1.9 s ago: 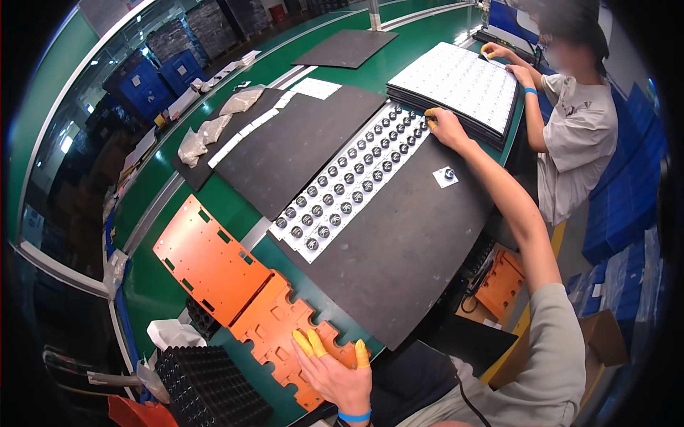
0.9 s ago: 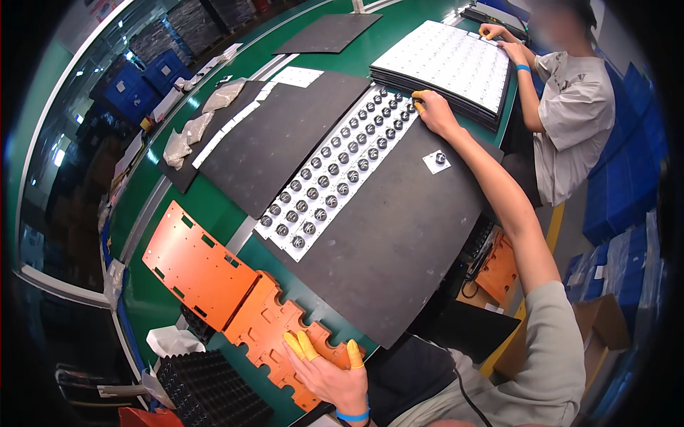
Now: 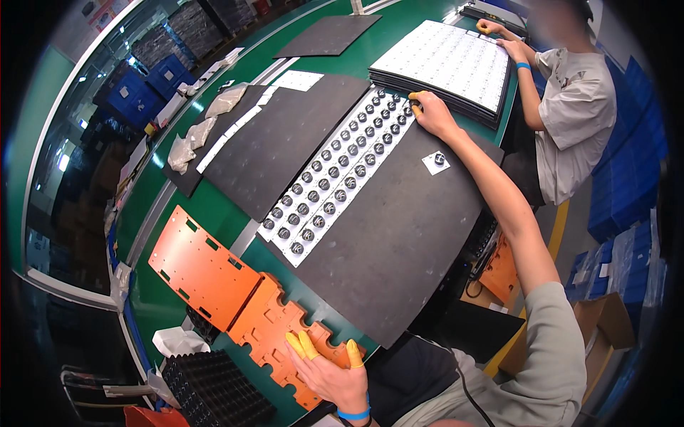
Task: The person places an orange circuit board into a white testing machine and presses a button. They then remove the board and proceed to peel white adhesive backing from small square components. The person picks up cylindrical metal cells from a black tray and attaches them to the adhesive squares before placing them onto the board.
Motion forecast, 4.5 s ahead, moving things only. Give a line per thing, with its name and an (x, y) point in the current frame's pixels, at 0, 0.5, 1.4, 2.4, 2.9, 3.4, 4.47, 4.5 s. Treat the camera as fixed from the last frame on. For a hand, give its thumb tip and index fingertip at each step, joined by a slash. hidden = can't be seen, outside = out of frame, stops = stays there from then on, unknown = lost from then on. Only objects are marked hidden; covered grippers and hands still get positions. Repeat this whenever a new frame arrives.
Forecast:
small white square board with a round black lens: (436, 162) (436, 162) (436, 162) (436, 162) (436, 162) (434, 154) (426, 122) (426, 121)
right hand: (415, 107)/(412, 97) (401, 89)/(387, 81) (411, 93)/(405, 86) (432, 114)/(428, 105) (429, 116)/(430, 105) (429, 153)/(434, 143) (424, 123)/(426, 111) (424, 123)/(426, 110)

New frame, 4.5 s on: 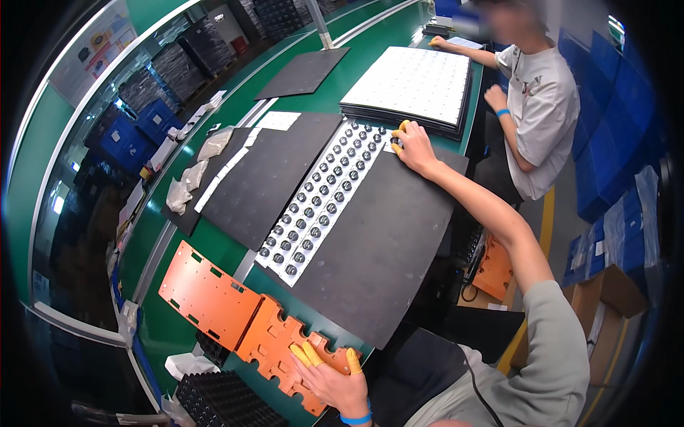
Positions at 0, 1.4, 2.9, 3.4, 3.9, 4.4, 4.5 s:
bunch of small white square boards: (279, 121) (279, 121) (289, 122) (287, 152) (272, 195) (267, 200) (266, 200)
left hand: (351, 348)/(303, 347) (352, 345)/(307, 343) (330, 357)/(307, 353) (330, 353)/(308, 350) (328, 348)/(307, 349) stops
right hand: (393, 146)/(393, 133) (389, 143)/(398, 120) (275, 133)/(278, 123) (280, 163)/(278, 153) (270, 211)/(263, 201) (262, 217)/(259, 208) (259, 215)/(259, 208)

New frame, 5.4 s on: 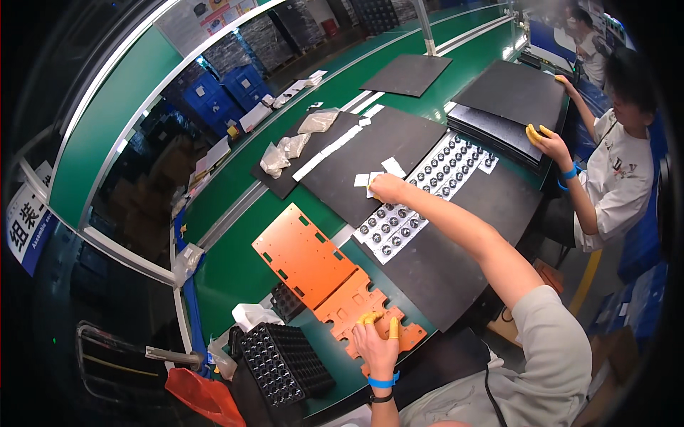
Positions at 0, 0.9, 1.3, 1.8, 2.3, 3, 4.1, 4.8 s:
bunch of small white square boards: (372, 183) (368, 179) (369, 182) (375, 180) (372, 181) (367, 176) (356, 173) (364, 246)
left hand: (393, 320)/(379, 317) (389, 321)/(378, 319) (389, 323)/(380, 320) (389, 323)/(382, 319) (390, 322)/(382, 318) (391, 323)/(383, 316) (391, 319)/(381, 315) (360, 319)/(380, 299)
right hand: (379, 195)/(379, 193) (371, 184)/(372, 185) (372, 189)/(374, 187) (376, 179)/(377, 178) (381, 187)/(380, 184) (374, 173)/(369, 168) (358, 174)/(351, 168) (391, 301)/(365, 292)

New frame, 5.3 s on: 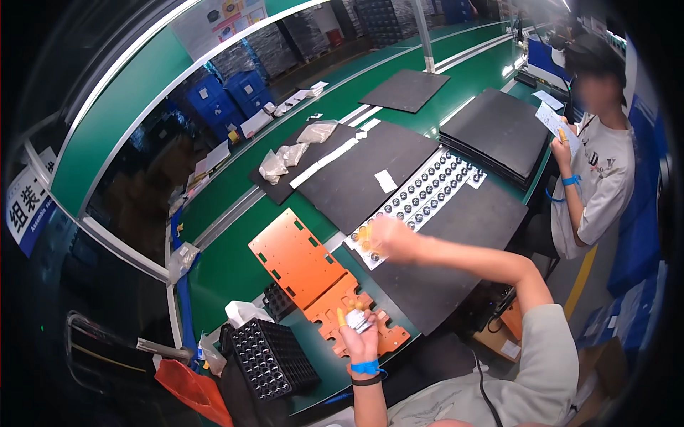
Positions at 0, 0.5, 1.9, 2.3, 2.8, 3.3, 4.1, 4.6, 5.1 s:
bunch of small white square boards: (358, 320) (362, 328) (365, 333) (364, 331) (382, 333) (379, 357) (368, 393) (354, 390) (349, 386)
empty black plastic tray: (260, 361) (260, 361) (260, 361) (260, 361) (260, 361) (260, 361) (260, 361) (265, 359) (227, 286)
left hand: (339, 309)/(353, 302) (344, 316)/(355, 311) (352, 323)/(362, 315) (354, 320)/(362, 311) (365, 323)/(386, 311) (359, 346)/(376, 338) (353, 388)/(369, 375) (343, 383)/(362, 374) (334, 376)/(354, 374)
right hand: (369, 249)/(366, 238) (388, 186)/(392, 180) (379, 179)/(378, 175) (375, 196)/(375, 191) (399, 339)/(389, 332) (396, 371)/(386, 358) (284, 356)/(247, 361) (277, 372)/(256, 377) (246, 296)/(219, 267)

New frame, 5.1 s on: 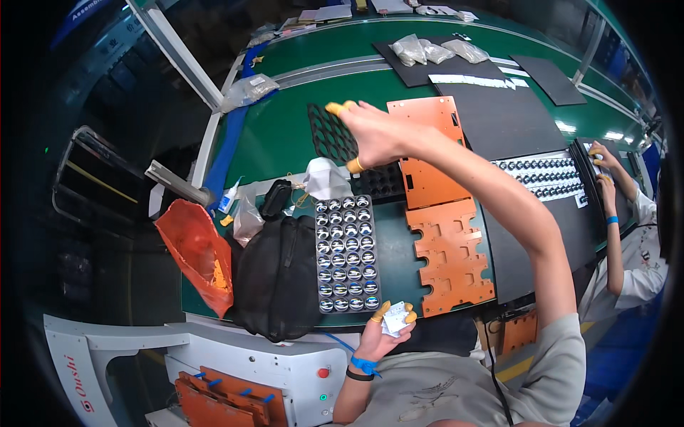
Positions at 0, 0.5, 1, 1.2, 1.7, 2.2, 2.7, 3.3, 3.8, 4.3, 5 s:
bunch of small white square boards: (397, 319) (397, 319) (399, 319) (403, 323) (407, 315) (412, 304) (429, 300) (435, 299) (432, 299) (432, 301) (451, 310)
empty black plastic tray: (333, 136) (370, 178) (379, 181) stops
round black lens: hidden hidden hidden hidden hidden (439, 292) (441, 294) (461, 289) (452, 295) (453, 299) (472, 289)
small white square board: hidden hidden hidden hidden hidden hidden hidden (446, 287) (450, 294) (453, 296) (472, 288)
left hand: (386, 301)/(409, 308) (384, 310)/(409, 306) (390, 313)/(410, 303) (392, 307)/(412, 305) (383, 299)/(396, 283) (398, 280)/(429, 283) (412, 279)/(436, 282) (427, 287)/(443, 275) (440, 299)/(436, 272) (443, 297)/(440, 275) (445, 285)/(463, 277)
right hand: (354, 160)/(335, 108) (394, 186)/(389, 161) (387, 211)/(387, 195) (383, 299)/(397, 285) (382, 301)/(385, 294) (438, 302)/(448, 285) (447, 302)/(448, 287) (466, 294)/(465, 277) (457, 304)/(456, 283) (460, 304)/(460, 286) (467, 296)/(478, 277)

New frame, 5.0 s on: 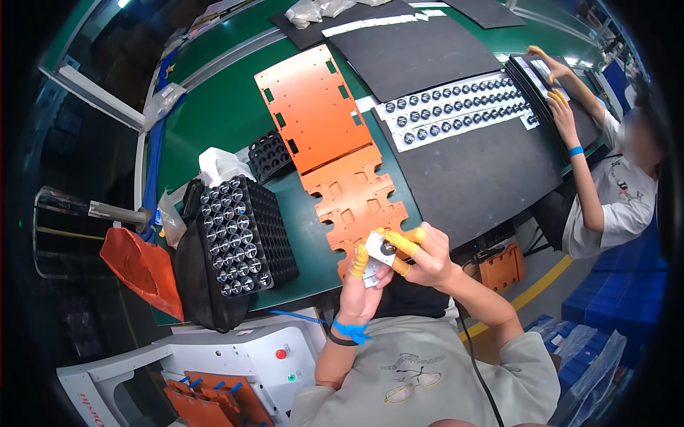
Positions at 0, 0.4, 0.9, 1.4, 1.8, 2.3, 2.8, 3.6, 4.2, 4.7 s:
bunch of small white square boards: (371, 273) (355, 268) (352, 278) (337, 288) (328, 293) (341, 273) (352, 253) (347, 277) (351, 281) (334, 250)
small white square board: (382, 248) (388, 164) (377, 170) stops
round black lens: hidden hidden hidden hidden hidden hidden (275, 295) (369, 257) (368, 263) hidden
small white square board: hidden hidden hidden hidden hidden hidden hidden (358, 259) (359, 265) (402, 193)
left hand: (355, 247)/(380, 234) (344, 253)/(363, 234) (347, 269)/(362, 251) (337, 285)/(339, 262) (337, 292)/(338, 274) (334, 282)/(349, 265) (339, 265)/(351, 241) (368, 270)/(349, 239) (367, 272)/(350, 246) (342, 235)/(343, 218)
right hand: (388, 255)/(389, 233) (394, 167)/(407, 169) (383, 168)/(398, 177) (342, 193)/(351, 182) (269, 262)/(276, 248) (272, 259)/(270, 252) (292, 293)/(295, 276) (383, 267)/(370, 245) (387, 270)/(372, 249) (408, 198)/(414, 193)

